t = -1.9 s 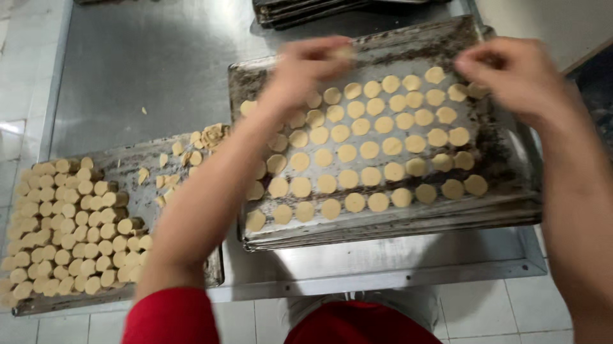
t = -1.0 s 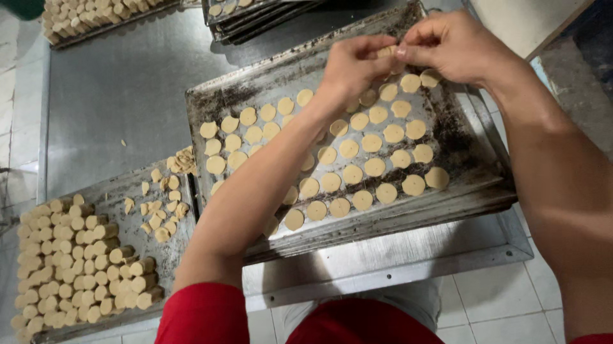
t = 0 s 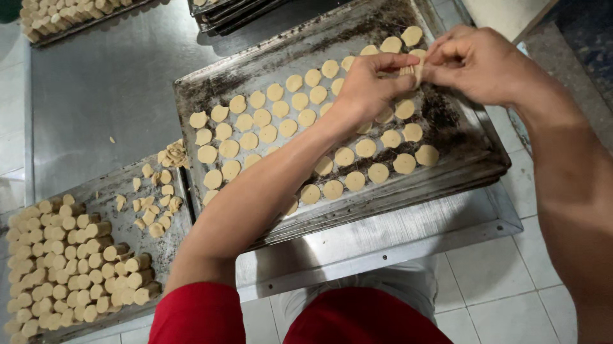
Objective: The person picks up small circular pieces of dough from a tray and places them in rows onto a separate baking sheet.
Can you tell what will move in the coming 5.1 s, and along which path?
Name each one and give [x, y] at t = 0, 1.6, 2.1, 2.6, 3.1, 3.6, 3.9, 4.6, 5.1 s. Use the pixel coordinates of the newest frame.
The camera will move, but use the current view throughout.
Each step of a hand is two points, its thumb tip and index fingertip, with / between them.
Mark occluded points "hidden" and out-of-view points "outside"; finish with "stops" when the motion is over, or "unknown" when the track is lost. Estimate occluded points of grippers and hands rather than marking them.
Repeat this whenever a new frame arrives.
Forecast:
stack of dough rounds: [408, 72] [440, 123] hidden hidden hidden hidden hidden hidden hidden
stack of dough rounds: hidden hidden hidden hidden hidden [170, 102] [172, 98] [196, 90] [217, 80]
left hand: [416, 78]/[419, 61] [441, 134]/[436, 130] [446, 169]/[451, 161] [162, 143]/[160, 140] [128, 194]/[121, 192] [181, 107]/[173, 91] [182, 104]/[175, 87] [205, 94]/[200, 78] [224, 85]/[223, 69]
right hand: [427, 78]/[431, 70] [456, 131]/[470, 123] [490, 151]/[507, 140] unknown

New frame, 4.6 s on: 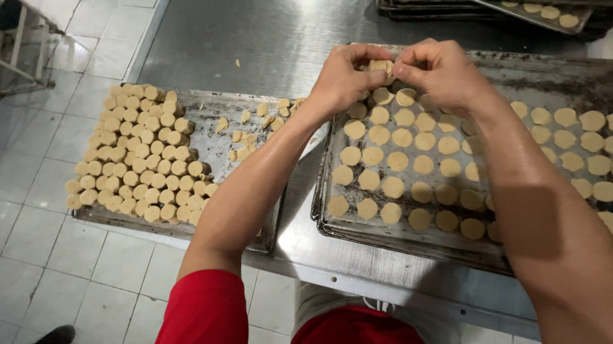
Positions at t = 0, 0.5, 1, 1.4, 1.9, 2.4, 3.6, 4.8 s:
stack of dough rounds: [378, 67] [401, 68] [432, 72] [457, 74] [480, 79] [517, 78] [571, 85] hidden
left hand: [388, 76]/[387, 58] [408, 77]/[412, 60] [438, 79]/[437, 66] [464, 81]/[466, 66] [484, 86]/[492, 66] [518, 82]/[504, 79] [574, 83]/[561, 88] [223, 60]/[217, 50]
right hand: [395, 71]/[398, 71] [422, 78]/[434, 78] [448, 77]/[456, 78] [477, 81]/[488, 81] [498, 85]/[508, 84] [526, 83]/[521, 87] [572, 90]/[576, 90] [477, 72]/[485, 74]

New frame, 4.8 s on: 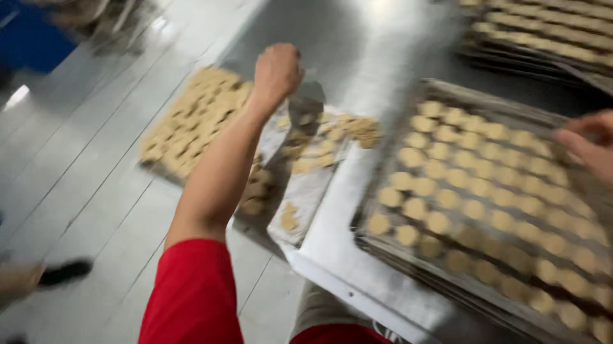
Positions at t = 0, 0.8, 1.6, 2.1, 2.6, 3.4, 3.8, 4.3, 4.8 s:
stack of dough rounds: hidden [308, 87] [417, 81] [436, 85] [472, 93] [494, 98] [518, 105] hidden hidden
left hand: [304, 70]/[300, 61] [316, 93]/[313, 93] [415, 85]/[411, 69] [436, 87]/[427, 90] [472, 97]/[460, 99] [496, 101]/[481, 106] [516, 109]/[508, 114] [557, 115]/[545, 113] [365, 140]/[363, 135]
right hand: [548, 141]/[555, 145] [462, 109]/[471, 105] [430, 87]/[434, 88] [458, 95]/[464, 98] [481, 100]/[486, 103] [501, 112]/[509, 117] [528, 118]/[536, 123] [565, 120]/[566, 127] [577, 117]/[588, 125]

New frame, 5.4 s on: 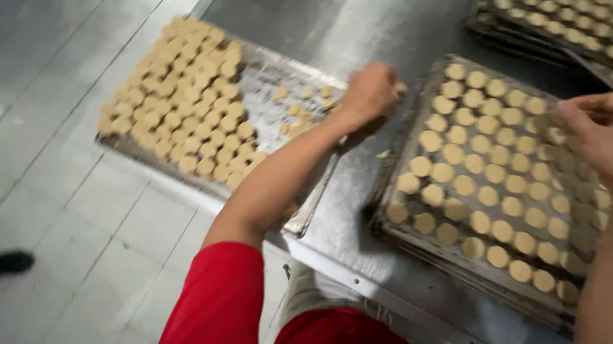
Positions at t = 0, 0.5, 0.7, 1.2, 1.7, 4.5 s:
stack of dough rounds: [398, 89] outside outside outside outside hidden
left hand: [398, 88]/[396, 83] [608, 109]/[595, 96] [610, 117]/[596, 116] outside/[604, 137] outside [433, 54]/[424, 50]
right hand: [563, 106]/[566, 109] outside outside outside outside [583, 126]/[591, 94]

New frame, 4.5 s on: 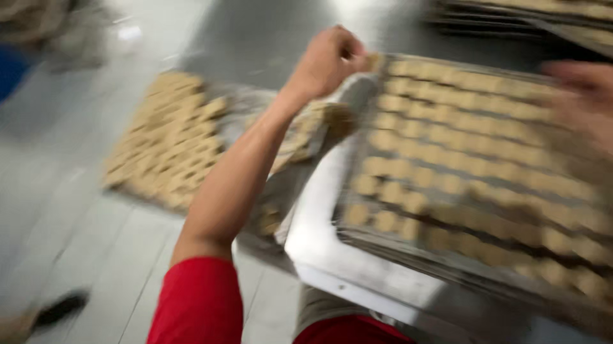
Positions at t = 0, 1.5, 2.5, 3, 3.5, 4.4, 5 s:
metal baking sheet with dough rounds: [488, 167] [520, 182] hidden hidden hidden [528, 10] hidden
stack of dough rounds: hidden hidden hidden hidden hidden [319, 223] [339, 240]
round dough piece: hidden hidden hidden hidden hidden [348, 203] [359, 226]
left hand: [366, 56]/[359, 55] [359, 139]/[360, 127] [231, 186]/[225, 178] [249, 183]/[247, 179] [247, 185]/[247, 184] [333, 224]/[332, 215] [353, 247]/[353, 232]
right hand: [528, 94]/[533, 60] outside unknown

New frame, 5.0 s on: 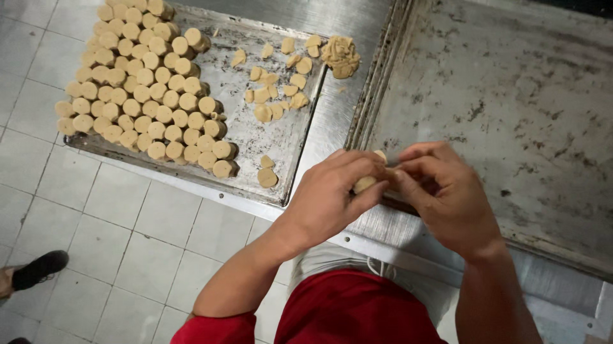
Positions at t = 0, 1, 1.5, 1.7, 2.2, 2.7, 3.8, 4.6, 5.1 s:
stack of dough rounds: [365, 183] [406, 189] [436, 203] [442, 205] [427, 202] [485, 216] [553, 234] [598, 253] outside
left hand: [380, 190]/[381, 173] [410, 206]/[419, 178] [439, 220]/[451, 196] [447, 220]/[458, 196] [446, 210]/[442, 203] [483, 232]/[501, 211] [552, 250]/[572, 230] [589, 266]/[581, 259] outside
right hand: [400, 176]/[401, 173] [424, 202]/[421, 199] [453, 210]/[452, 206] [467, 213]/[464, 211] [476, 211]/[479, 211] [496, 226]/[503, 226] [550, 243]/[559, 243] [601, 265]/[602, 264] outside

